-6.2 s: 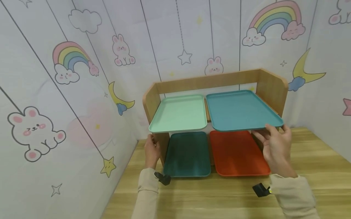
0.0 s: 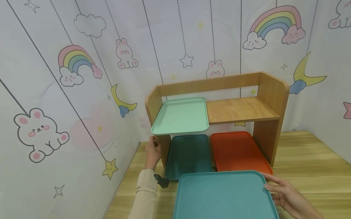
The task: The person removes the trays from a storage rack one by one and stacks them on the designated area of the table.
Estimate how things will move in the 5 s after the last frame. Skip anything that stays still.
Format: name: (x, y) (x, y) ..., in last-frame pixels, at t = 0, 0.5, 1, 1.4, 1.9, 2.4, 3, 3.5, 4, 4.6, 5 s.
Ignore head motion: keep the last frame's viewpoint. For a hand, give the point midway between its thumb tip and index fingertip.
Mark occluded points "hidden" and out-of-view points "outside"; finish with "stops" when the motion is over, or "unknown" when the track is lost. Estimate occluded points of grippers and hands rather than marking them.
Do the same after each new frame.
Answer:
large teal-blue tray: (225, 201) (223, 206) (221, 208) (222, 210) stops
right hand: (259, 178) (254, 183) (249, 186) (250, 190) (250, 192) (250, 192) (251, 193) (251, 179) (243, 158) (225, 141) (213, 132)

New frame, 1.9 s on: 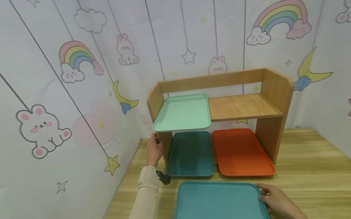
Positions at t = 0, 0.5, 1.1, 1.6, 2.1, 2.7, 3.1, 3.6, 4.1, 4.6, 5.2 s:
right hand: (251, 189) (251, 189) (252, 191) (253, 176) (245, 156) (227, 138) (215, 129) (207, 123) (203, 122) (204, 121) (210, 123)

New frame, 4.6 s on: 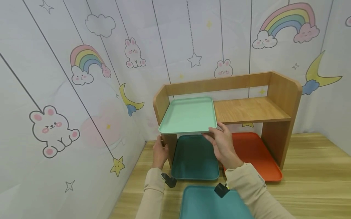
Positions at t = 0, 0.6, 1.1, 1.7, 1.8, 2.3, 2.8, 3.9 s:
mint green tray: (189, 115) (192, 117) (194, 119) (199, 123) (199, 124) (205, 127) (212, 131) (219, 150)
right hand: (210, 124) (216, 125) (220, 127) (228, 128) (228, 129) (238, 134) (252, 138) (268, 148)

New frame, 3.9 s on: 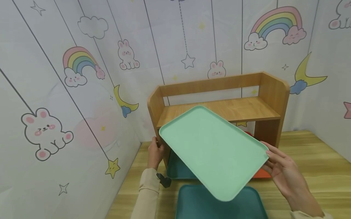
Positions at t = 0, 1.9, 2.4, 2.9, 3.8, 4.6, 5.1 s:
mint green tray: (213, 149) hidden hidden (227, 199) (226, 205) (225, 208) (224, 208)

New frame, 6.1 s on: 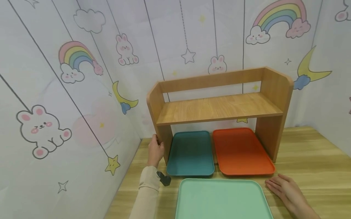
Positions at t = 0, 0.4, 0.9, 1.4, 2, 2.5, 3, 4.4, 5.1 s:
orange-red tray: (242, 151) (242, 151) (242, 151) (244, 152) (242, 151) (240, 149) (237, 150) (230, 162) (228, 173)
right hand: (272, 174) (263, 168) (263, 167) (265, 167) (267, 167) (269, 164) (269, 164) (270, 163) (267, 163)

